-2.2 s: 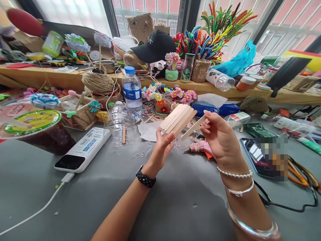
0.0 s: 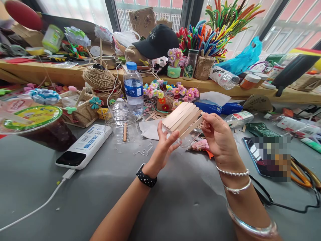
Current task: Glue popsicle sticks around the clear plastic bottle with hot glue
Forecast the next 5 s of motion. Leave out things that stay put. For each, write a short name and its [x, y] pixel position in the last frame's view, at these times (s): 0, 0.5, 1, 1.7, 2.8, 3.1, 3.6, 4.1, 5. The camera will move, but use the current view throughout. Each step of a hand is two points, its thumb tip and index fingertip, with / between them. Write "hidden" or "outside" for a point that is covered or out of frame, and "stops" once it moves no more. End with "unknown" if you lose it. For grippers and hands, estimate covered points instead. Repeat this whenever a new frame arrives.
left hand: [177, 130]/[161, 117] [179, 132]/[165, 117] [180, 132]/[165, 117] [183, 135]/[163, 117] [183, 137]/[162, 117] [184, 137]/[162, 118] [182, 136]/[160, 117] [179, 135]/[164, 116] [184, 141]/[163, 114]
right hand: [204, 116]/[210, 124] [203, 116]/[208, 122] [202, 114]/[206, 121] [202, 114]/[205, 119] [201, 115]/[204, 119] [201, 115]/[204, 121] [200, 114]/[202, 120] [196, 122]/[194, 121] [189, 131]/[186, 131]

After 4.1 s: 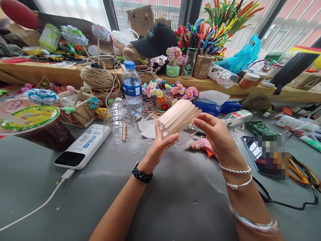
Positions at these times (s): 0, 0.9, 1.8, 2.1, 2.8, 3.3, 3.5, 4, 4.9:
clear plastic bottle base covered with popsicle sticks: [179, 118] [181, 121] [177, 121] [176, 120] [176, 120] [176, 120] [176, 120] [179, 121] [182, 125]
left hand: [178, 134]/[163, 115] [182, 140]/[162, 114] [181, 135]/[161, 115] [179, 135]/[160, 114] [178, 135]/[160, 113] [178, 135]/[162, 114] [178, 135]/[162, 114] [180, 137]/[164, 114] [177, 132]/[172, 120]
right hand: [194, 121]/[192, 120] [188, 130]/[185, 130] [188, 125]/[192, 133] [188, 125]/[192, 132] [188, 125]/[192, 131] [187, 126]/[190, 131] [187, 125]/[189, 131] [189, 127]/[185, 125] [187, 126]/[183, 127]

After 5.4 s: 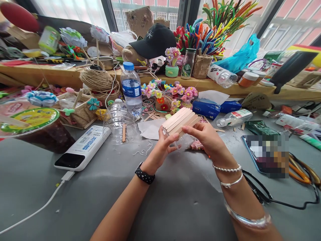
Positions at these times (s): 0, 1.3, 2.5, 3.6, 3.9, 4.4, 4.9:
clear plastic bottle base covered with popsicle sticks: [181, 125] [178, 126] [173, 123] stops
left hand: [178, 134]/[170, 121] [176, 132]/[169, 121] [177, 134]/[159, 117] [172, 130]/[161, 119] [172, 130]/[158, 119] [175, 131]/[159, 119] [177, 134]/[159, 119]
right hand: [182, 127]/[180, 128] [179, 130]/[176, 130] [193, 121]/[193, 124] [198, 116]/[188, 110] [198, 117]/[188, 111] [186, 119]/[182, 121] [184, 121]/[185, 131]

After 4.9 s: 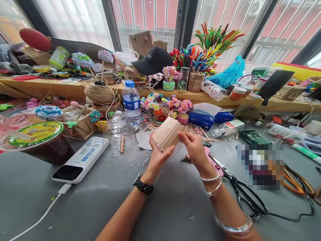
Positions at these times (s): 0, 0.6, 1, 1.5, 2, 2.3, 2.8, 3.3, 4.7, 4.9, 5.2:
clear plastic bottle base covered with popsicle sticks: [168, 135] [153, 130] [158, 130] [157, 130] [158, 130] [158, 131] [159, 131] [161, 132] [164, 132] stops
wooden popsicle stick: hidden hidden hidden hidden [187, 128] [190, 123] [194, 122] [173, 130] [170, 134] [170, 134] [173, 132]
left hand: [173, 145]/[157, 131] [151, 135]/[153, 126] [152, 138]/[160, 128] [150, 138]/[160, 127] [150, 136]/[159, 128] [152, 136]/[160, 128] [154, 136]/[159, 128] [159, 138]/[160, 127] [163, 138]/[163, 128] [164, 138]/[163, 128] [167, 142]/[161, 128]
right hand: [179, 133]/[181, 142] [204, 123]/[197, 129] [195, 130]/[195, 132] [185, 128]/[188, 126] [187, 126]/[189, 126] [191, 121]/[191, 122] [194, 121]/[195, 122] [175, 128]/[177, 130] [172, 132]/[175, 118] [171, 133]/[175, 119] [174, 131]/[178, 118]

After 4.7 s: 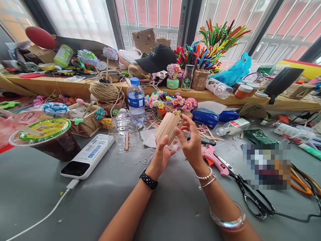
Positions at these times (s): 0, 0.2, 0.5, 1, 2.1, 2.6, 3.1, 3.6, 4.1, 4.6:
clear plastic bottle base covered with popsicle sticks: [169, 130] [170, 130] [172, 129] [171, 129] [175, 128] [175, 128] [174, 129] [173, 131] [172, 132] [171, 134]
wooden popsicle stick: [176, 131] [176, 132] [179, 130] [178, 130] [184, 130] [183, 131] [180, 131] [179, 132] [177, 133] hidden
left hand: [168, 136]/[168, 126] [170, 136]/[168, 125] [173, 140]/[165, 126] [173, 141]/[164, 126] [178, 145]/[165, 125] [178, 146]/[165, 125] [171, 144]/[170, 126] [172, 144]/[176, 126] [171, 143]/[178, 130] [148, 145]/[173, 130]
right hand: [178, 130]/[181, 115] [177, 130]/[181, 116] [180, 129]/[184, 116] [180, 129]/[184, 116] [184, 126]/[185, 130] [185, 126]/[187, 114] [182, 128]/[184, 116] [179, 131]/[182, 117] [176, 131]/[180, 119] [208, 121]/[219, 106]

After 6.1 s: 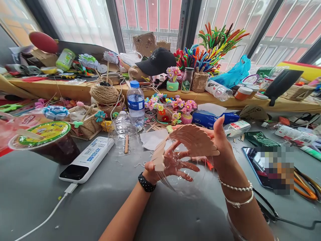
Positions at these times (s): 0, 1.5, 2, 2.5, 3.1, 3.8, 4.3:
clear plastic bottle base covered with popsicle sticks: [185, 157] [177, 131] [177, 131] [177, 131] [179, 132] [173, 140] [173, 140]
wooden popsicle stick: [207, 153] [185, 134] [185, 135] [185, 135] [186, 136] hidden hidden
left hand: [151, 164]/[183, 139] [182, 151]/[168, 129] [182, 150]/[168, 128] [182, 151]/[168, 128] [165, 137]/[169, 130] [155, 136]/[157, 130] [160, 137]/[163, 130]
right hand: [219, 116]/[188, 124] [185, 129]/[190, 138] [185, 130]/[191, 138] [185, 131]/[192, 139] [186, 130]/[190, 138] [172, 151]/[176, 153] [172, 150]/[175, 152]

